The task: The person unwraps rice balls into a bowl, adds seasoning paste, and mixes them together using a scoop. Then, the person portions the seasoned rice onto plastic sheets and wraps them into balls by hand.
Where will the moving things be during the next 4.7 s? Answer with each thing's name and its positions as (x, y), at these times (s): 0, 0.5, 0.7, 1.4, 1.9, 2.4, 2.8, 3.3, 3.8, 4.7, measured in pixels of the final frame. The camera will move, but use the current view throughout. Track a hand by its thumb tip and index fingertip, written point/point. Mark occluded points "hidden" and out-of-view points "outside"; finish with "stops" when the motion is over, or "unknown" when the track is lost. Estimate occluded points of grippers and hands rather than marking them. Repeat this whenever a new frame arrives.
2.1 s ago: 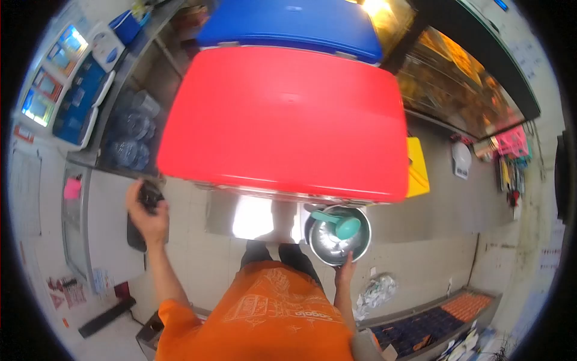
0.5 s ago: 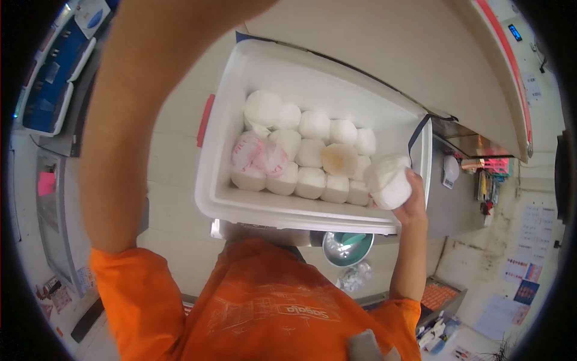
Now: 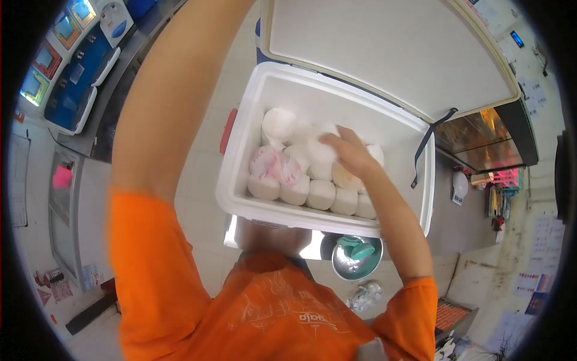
red cooler lid: hidden hidden (405, 60) (354, 165) (352, 173) stops
white rice ball: hidden hidden (354, 140) (371, 290) (344, 283) (346, 284) (351, 281) (352, 271) (355, 265) hidden
white rice ball: (279, 124) (312, 135) (330, 141) (365, 278) (332, 264) hidden hidden hidden hidden (339, 260)
white paper wrapper: hidden hidden (356, 141) (378, 292) (352, 285) (353, 285) (359, 281) (361, 267) (371, 265) (389, 308)
white paper wrapper: (279, 124) (310, 134) (333, 143) (375, 280) (348, 269) hidden hidden hidden hidden (359, 264)

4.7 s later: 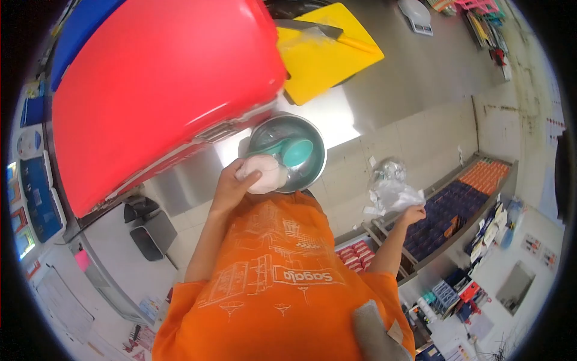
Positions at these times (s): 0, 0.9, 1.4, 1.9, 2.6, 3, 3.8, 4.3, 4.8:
steel mixing bowl: (287, 153) (287, 153) (287, 153) (287, 153) (287, 153) (287, 153) (287, 153) (285, 157) (229, 219)
teal plastic scoop: (292, 152) (292, 152) (292, 152) (292, 152) (292, 152) (292, 152) (292, 152) (293, 155) (220, 243)
white rice ball: hidden hidden hidden hidden hidden (294, 168) (294, 168) (294, 171) (243, 233)
white rice ball: (261, 173) (289, 192) (294, 176) (285, 182) (281, 174) (272, 172) (272, 172) (272, 174) (222, 237)
white paper wrapper: (397, 196) (336, 178) stops
white paper wrapper: (261, 173) (276, 186) (292, 170) (284, 177) (282, 175) (315, 178) hidden hidden (321, 203)
left hand: (258, 172)/(257, 163) (285, 171)/(285, 180) (284, 175)/(278, 164) (269, 175)/(263, 171) (271, 186)/(275, 179) (233, 172)/(231, 160) (216, 196)/(202, 185) (231, 191)/(234, 194) (206, 234)/(209, 220)
right hand: (418, 201)/(419, 206) (293, 193)/(301, 179) (297, 178)/(297, 173) (291, 179)/(292, 169) (288, 189)/(286, 186) (322, 191)/(318, 172) (328, 167)/(332, 165) (313, 167)/(318, 155) (265, 239)/(263, 223)

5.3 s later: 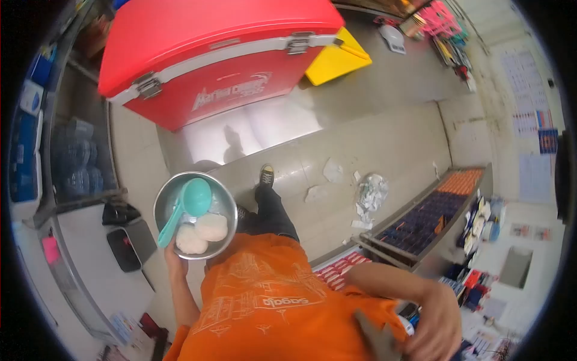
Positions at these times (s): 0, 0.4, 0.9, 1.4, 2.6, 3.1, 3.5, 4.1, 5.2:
steel mixing bowl: (195, 216) (167, 250) (195, 227) (338, 140) (449, 79) (455, 71) stops
teal plastic scoop: (192, 201) (152, 233) (193, 205) (360, 124) (453, 75) (456, 66) (451, 69) stops
white rice ball: (211, 227) (186, 251) (212, 233) (342, 157) (448, 87) (454, 77) (449, 80) stops
white rice ball: (191, 240) (179, 274) (194, 253) (313, 163) (440, 86) (449, 80) (445, 85) (460, 77) (460, 77)
grey wiping cloth: (379, 338) (277, 123) (272, 119) (405, 162) (457, 127) (457, 88) stops
lidded green seasoning container: hidden hidden hidden hidden hidden (469, 39) (469, 39) (475, 45) (491, 138)
left hand: (171, 235)/(177, 227) (159, 275)/(164, 265) (176, 248)/(184, 240) (319, 142)/(320, 142) (446, 78)/(444, 80) (453, 72)/(450, 72) (452, 81)/(448, 82) (472, 79)/(469, 78) (494, 146)/(488, 140)
right hand: (416, 294)/(411, 276) (272, 137)/(282, 126) (296, 136)/(300, 123) (422, 162)/(421, 162) (471, 118)/(469, 118) (472, 83)/(472, 83) (472, 49)/(475, 48) (473, 46)/(476, 47) (492, 130)/(488, 132)

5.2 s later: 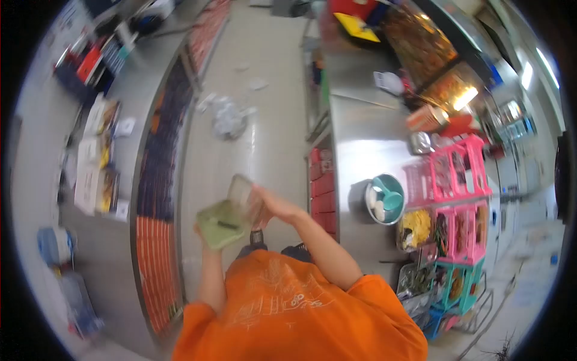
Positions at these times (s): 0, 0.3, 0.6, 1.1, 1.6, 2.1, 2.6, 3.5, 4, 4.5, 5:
lidded green seasoning container: (222, 224) (212, 211) (223, 209) (243, 207) (319, 210) (361, 198) (355, 197) (367, 192) (358, 190) (360, 206) (325, 202)
small dark-handled spoon: (225, 224) (210, 212) (208, 210) (247, 218) (333, 223) (404, 213) (404, 211) (392, 205) (406, 209) (356, 211) hidden
left hand: (192, 225)/(223, 200) (183, 218)/(207, 191) (192, 215)/(220, 191) (216, 205)/(242, 189) (300, 197)/(321, 196) (351, 186)/(363, 187) (346, 186)/(357, 187) (358, 180)/(366, 182) (349, 178)/(359, 180) (337, 188)/(364, 196) (308, 186)/(331, 185)
right hand: (257, 184)/(250, 200) (226, 193)/(235, 186) (223, 214)/(225, 210) (248, 220)/(249, 216) (339, 223)/(335, 223) (406, 215)/(402, 216) (405, 213)/(405, 212) (397, 208)/(394, 208) (402, 211)/(403, 206) (395, 210)/(398, 190) (326, 224)/(330, 176)

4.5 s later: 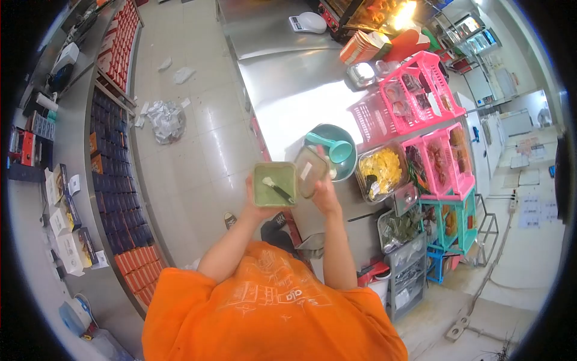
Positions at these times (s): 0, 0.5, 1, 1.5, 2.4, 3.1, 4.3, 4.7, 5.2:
steel mixing bowl: (330, 153) (330, 153) (330, 153) (330, 153) (330, 153) (294, 115) (249, 88) (215, 74) (182, 46)
teal plastic scoop: (336, 150) (336, 150) (336, 150) (336, 150) (336, 150) (303, 114) (258, 86) (224, 71) (189, 42)
white rice ball: (313, 157) (313, 157) (313, 157) (313, 157) (313, 157) (275, 114) (230, 93) (196, 81) (166, 56)
white rice ball: (327, 168) (327, 168) (327, 168) (327, 168) (327, 168) (288, 133) (246, 107) (213, 92) (183, 61)
grey wiping cloth: (311, 245) (311, 245) (311, 245) (311, 245) (340, 214) (325, 190) (329, 137) (335, 111) (266, 41)
lidded green seasoning container: (275, 184) (221, 199) (277, 224) (432, 276) hidden hidden hidden hidden hidden
left hand: (245, 172)/(284, 166) (207, 184)/(233, 173) (263, 203)/(288, 206) (379, 262)/(380, 256) (344, 207)/(336, 203) (273, 123)/(272, 119) (227, 100)/(226, 102) (195, 84)/(195, 86) (165, 57)/(166, 59)
right hand: (310, 183)/(320, 149) (222, 228)/(200, 177) (274, 236)/(294, 200) (441, 281)/(434, 277) (342, 226)/(351, 215) (313, 178)/(317, 169) (338, 131)/(346, 129) (320, 105)/(328, 102) (262, 44)/(263, 41)

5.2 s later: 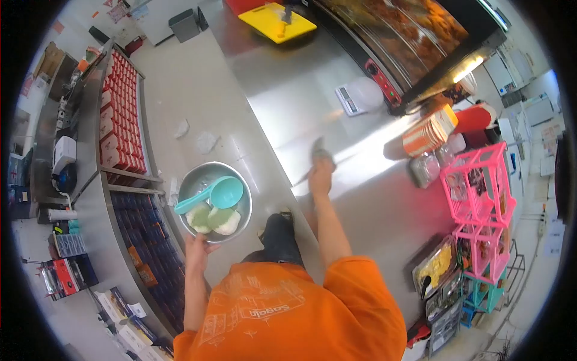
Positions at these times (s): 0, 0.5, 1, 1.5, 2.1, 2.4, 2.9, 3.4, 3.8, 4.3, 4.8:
steel mixing bowl: (215, 202) (206, 129) (204, 78) (180, 75) (152, 47) (151, 28) (150, 9) outside outside outside outside
teal plastic scoop: (222, 192) (214, 116) (211, 66) (185, 62) (154, 39) (153, 22) (153, 5) outside outside outside outside
white rice ball: (199, 218) (194, 142) (191, 88) (171, 86) (145, 55) (144, 36) (145, 14) outside outside outside outside
white rice ball: (225, 221) (216, 147) (211, 92) (191, 86) (159, 52) (156, 32) (154, 12) outside outside outside outside
grey wiping cloth: (321, 155) (334, 63) (223, 48) (221, 42) (203, 24) (188, 1) outside outside outside hidden hidden
left hand: (202, 231)/(201, 224) (194, 152)/(195, 150) (193, 97)/(192, 97) (173, 93)/(172, 95) (146, 58)/(146, 61) (145, 37)/(145, 40) (145, 15)/(145, 17) outside outside outside outside
right hand: (318, 165)/(318, 157) (327, 64)/(336, 59) (227, 51)/(222, 49) (228, 43)/(225, 39) (210, 28)/(209, 26) outside outside outside outside outside outside

